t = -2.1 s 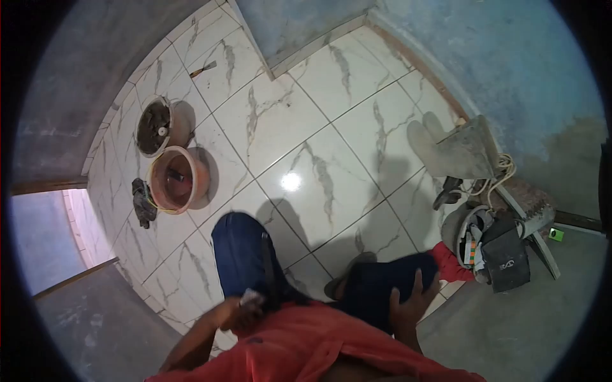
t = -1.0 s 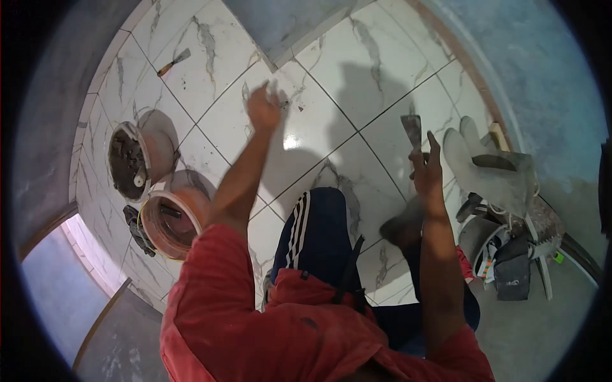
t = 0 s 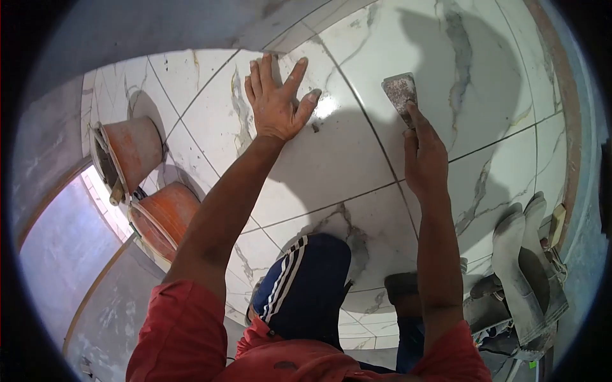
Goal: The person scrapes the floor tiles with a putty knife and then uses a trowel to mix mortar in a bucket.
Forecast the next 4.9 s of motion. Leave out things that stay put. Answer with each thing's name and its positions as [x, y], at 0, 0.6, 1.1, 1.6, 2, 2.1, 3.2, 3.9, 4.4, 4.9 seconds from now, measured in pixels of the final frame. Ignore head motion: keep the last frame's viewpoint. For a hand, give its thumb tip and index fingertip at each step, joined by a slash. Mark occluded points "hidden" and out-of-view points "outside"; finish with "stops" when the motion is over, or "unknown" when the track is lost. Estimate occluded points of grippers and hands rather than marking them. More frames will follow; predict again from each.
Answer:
metal putty knife: [404, 101] outside outside outside outside outside outside outside outside [378, 20]
left hand: [318, 96]/[305, 63] [312, 97]/[304, 60] [309, 97]/[305, 59] [313, 95]/[307, 59] [308, 99]/[307, 61] [306, 98]/[305, 59] [305, 101]/[303, 61] [308, 98]/[306, 60] [309, 97]/[307, 60] [313, 95]/[307, 59]
right hand: [413, 133]/[411, 106] [521, 12]/[520, 5] outside [466, 16]/outside outside outside outside [495, 5]/outside [474, 6]/outside [372, 45]/[374, 35]

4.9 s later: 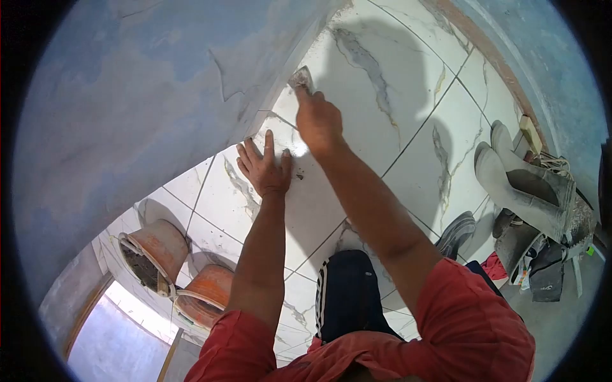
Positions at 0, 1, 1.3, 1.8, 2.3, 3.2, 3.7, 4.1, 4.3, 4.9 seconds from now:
metal putty knife: [302, 82] [365, 222] [254, 181] [235, 151] [232, 150] [229, 146] [241, 147] [243, 154] [241, 149] [230, 155]
left hand: [285, 154]/[270, 132] [229, 224]/[210, 224] [213, 219]/[196, 218] [216, 214]/[197, 213] stops
right hand: [306, 103]/[305, 94] [376, 246]/[369, 222] [270, 198]/[259, 178] [243, 168]/[238, 149] [240, 164]/[233, 147] [239, 162]/[231, 143] [248, 165]/[246, 148] [250, 171]/[244, 152] [247, 163]/[242, 145] [237, 166]/[226, 148]

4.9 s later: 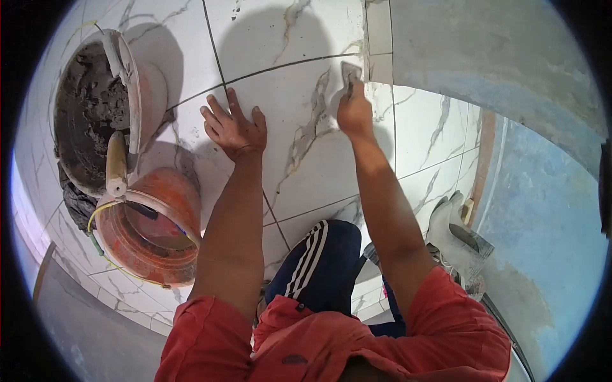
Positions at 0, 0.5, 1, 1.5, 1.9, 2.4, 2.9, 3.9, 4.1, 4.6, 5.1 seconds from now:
metal putty knife: [351, 77] [350, 69] [333, 87] [394, 151] [488, 281] [484, 333] [423, 294] [249, 122] stops
wooden-handled trowel: [117, 155] [117, 155] [117, 155] [117, 155] [117, 155] [117, 155] [117, 155] [102, 144] [71, 148] [74, 123] [66, 132]
pale bucket of mortar: [103, 112] [103, 112] [103, 112] [103, 112] [103, 112] [103, 112] [103, 112] [103, 112] [103, 112] [103, 112] [95, 100]
left hand: [252, 111]/[229, 91] [255, 111]/[229, 90] [254, 113]/[229, 91] [257, 111]/[227, 91] [259, 112]/[226, 95] [274, 169]/[249, 153] [170, 259]/[173, 257] [112, 210]/[100, 214] stops
right hand: [348, 90]/[356, 70] [349, 87]/[354, 67] [340, 108]/[356, 81] [416, 193]/[415, 167] [476, 297]/[487, 276] [466, 340]/[478, 325] [403, 319]/[418, 298] [101, 174]/[94, 146] [67, 174]/[55, 157] [61, 144]/[63, 120] [66, 150]/[62, 151]

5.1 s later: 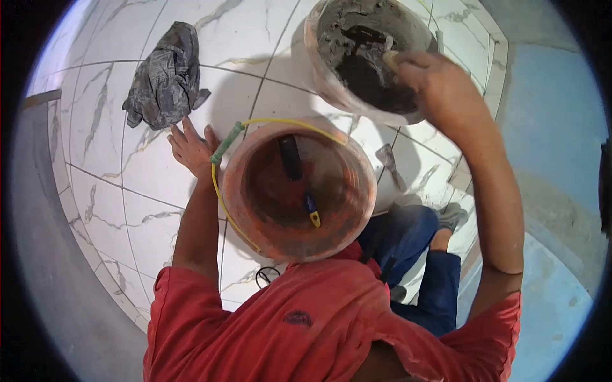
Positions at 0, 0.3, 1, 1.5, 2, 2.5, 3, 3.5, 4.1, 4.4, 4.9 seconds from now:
wooden-handled trowel: [391, 58] [395, 48] [419, 43] [408, 72] [496, 174] [519, 242] [506, 293] [485, 293] [489, 251] [497, 251] [477, 227]
pale bucket of mortar: [371, 55] [373, 65] [386, 71] [382, 70] [382, 70] [369, 48] [419, 109] [442, 203] stops
left hand: [208, 128]/[184, 118] [208, 128]/[184, 118] [209, 127]/[184, 118] [209, 125]/[185, 115] [170, 111]/[179, 101] [332, 37]/[329, 42] [386, 101]/[390, 105] [429, 205]/[432, 188] [432, 203]/[437, 182] stops
right hand: [419, 86]/[403, 72] [413, 68]/[415, 39] [453, 31]/[463, 30] [418, 62]/[426, 62] [528, 212]/[529, 210] [513, 279]/[515, 273] [499, 314]/[500, 311] [494, 309]/[496, 307] [507, 267]/[504, 267] [509, 265]/[508, 262] [497, 237]/[495, 235]

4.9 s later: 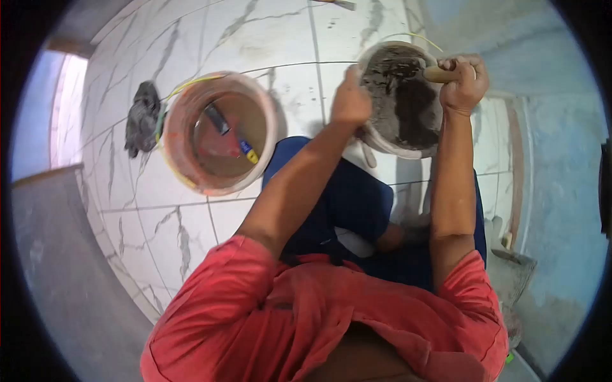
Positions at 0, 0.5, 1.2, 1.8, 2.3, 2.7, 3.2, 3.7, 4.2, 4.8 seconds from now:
wooden-handled trowel: [428, 73] [432, 69] [428, 75] [438, 96] [453, 119] [443, 126] [452, 130] [468, 129] [468, 124] [470, 120]
pale bucket of mortar: [402, 98] [405, 100] [407, 109] [413, 101] [409, 106] stops
orange water bucket with yellow handle: [221, 133] [221, 133] [221, 133] [221, 133] [220, 132] [216, 124] [311, 33] [411, 44] [407, 35] [407, 33]
left hand: [362, 88]/[353, 66] [370, 90]/[363, 65] [373, 90]/[369, 68] [367, 99]/[349, 74] [206, 175]/[219, 167] [210, 178]/[212, 165] [273, 116]/[279, 94] [397, 101]/[388, 70] [399, 84]/[383, 51] [403, 70]/[385, 40]
right hand: [458, 61]/[456, 61] [461, 61]/[459, 60] [449, 58]/[446, 61] [478, 89]/[474, 88] [490, 111]/[491, 117] [473, 115]/[474, 122] [480, 123]/[480, 131] [487, 121]/[488, 127] [487, 116]/[487, 121] [492, 113]/[491, 117]

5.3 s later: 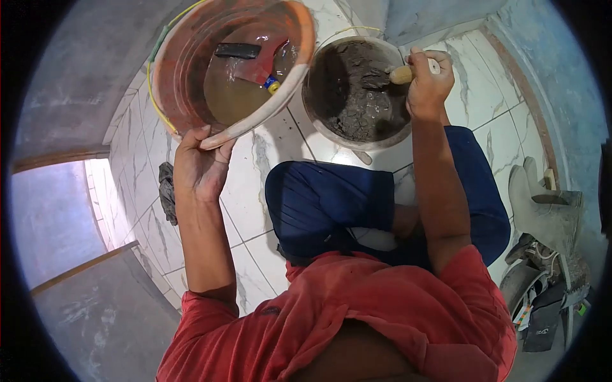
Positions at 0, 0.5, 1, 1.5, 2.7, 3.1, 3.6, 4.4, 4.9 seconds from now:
wooden-handled trowel: [394, 76] [365, 76] [342, 73] [339, 69] [342, 100] [327, 70] [336, 69] [330, 87] [327, 99]
orange water bucket with yellow handle: [232, 69] [190, 179] [204, 218] stops
left hand: [203, 130]/[206, 126] [199, 221]/[199, 208] [217, 250]/[220, 239] [244, 250]/[245, 239] [320, 101]/[310, 85] [313, 98]/[313, 74] [313, 97]/[314, 73] [315, 95]/[313, 78] [315, 96]/[311, 78]
right hand: [413, 49]/[419, 55] [364, 56]/[372, 58] [345, 64]/[352, 60] [347, 62]/[354, 59] [351, 95]/[355, 92] [342, 62]/[347, 55] [345, 60]/[348, 53] [348, 77]/[350, 68] [344, 81]/[349, 72]

